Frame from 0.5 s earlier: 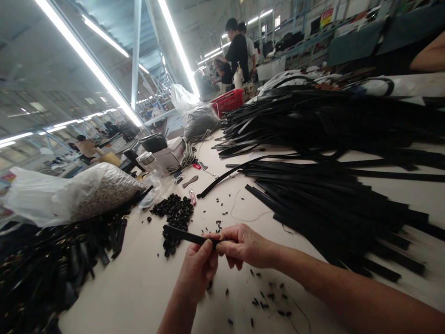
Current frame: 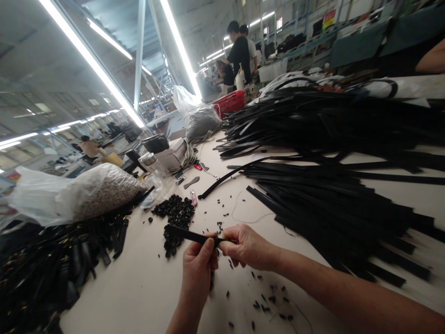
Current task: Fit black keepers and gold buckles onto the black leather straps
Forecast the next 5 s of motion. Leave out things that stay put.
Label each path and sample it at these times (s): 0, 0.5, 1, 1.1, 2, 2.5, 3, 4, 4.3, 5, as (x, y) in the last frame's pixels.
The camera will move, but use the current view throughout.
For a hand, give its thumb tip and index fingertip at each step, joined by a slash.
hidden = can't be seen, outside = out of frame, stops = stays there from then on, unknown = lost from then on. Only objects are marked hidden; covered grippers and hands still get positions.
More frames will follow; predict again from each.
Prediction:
black leather strap with buckle: (193, 237) (197, 236) (193, 246) (196, 245) (209, 237) (209, 236) (211, 233) (201, 223) (137, 222) (139, 199)
left hand: (211, 240)/(212, 237) (213, 240)/(216, 239) (212, 242)/(215, 245) (211, 238)/(216, 241) (216, 239)/(222, 239) (207, 245)/(216, 244) (214, 237)/(222, 238) (197, 227)/(199, 230) (127, 219)/(131, 221) (167, 242)/(161, 230)
right hand: (221, 248)/(226, 254) (222, 250)/(225, 256) (225, 254)/(226, 260) (226, 252)/(226, 258) (215, 249)/(208, 244) unknown

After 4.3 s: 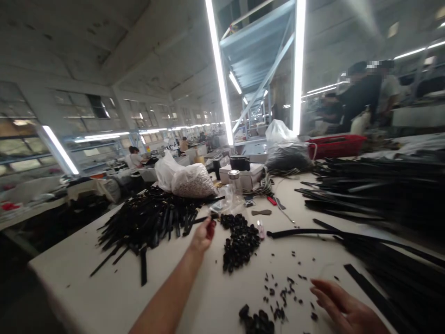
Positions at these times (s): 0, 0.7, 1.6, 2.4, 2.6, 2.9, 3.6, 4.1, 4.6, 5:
black leather strap with buckle: (203, 219) (211, 201) stops
plain black leather strap: hidden hidden outside (315, 263) (309, 255) (279, 260) outside outside outside outside
small bunch of black keepers: (256, 321) (256, 321) (256, 321) (257, 320) (266, 330) (255, 321) (233, 331) (230, 318) (229, 315) (230, 312)
bunch of small black scraps: (282, 293) (282, 293) (282, 293) (282, 293) (282, 293) (276, 304) outside outside hidden hidden
left hand: (205, 215)/(207, 218) (236, 258)/(229, 242) (233, 259)/(232, 251) (271, 333)/(269, 323) outside (261, 327)/(261, 329) outside/(244, 316) (240, 329)/(243, 314) (241, 327)/(242, 314) (239, 324)/(243, 315)
right hand: (309, 289)/(305, 280) (308, 292)/(304, 296) outside (327, 270)/(324, 272) (311, 260)/(316, 261) (284, 259)/(286, 262) outside outside outside outside

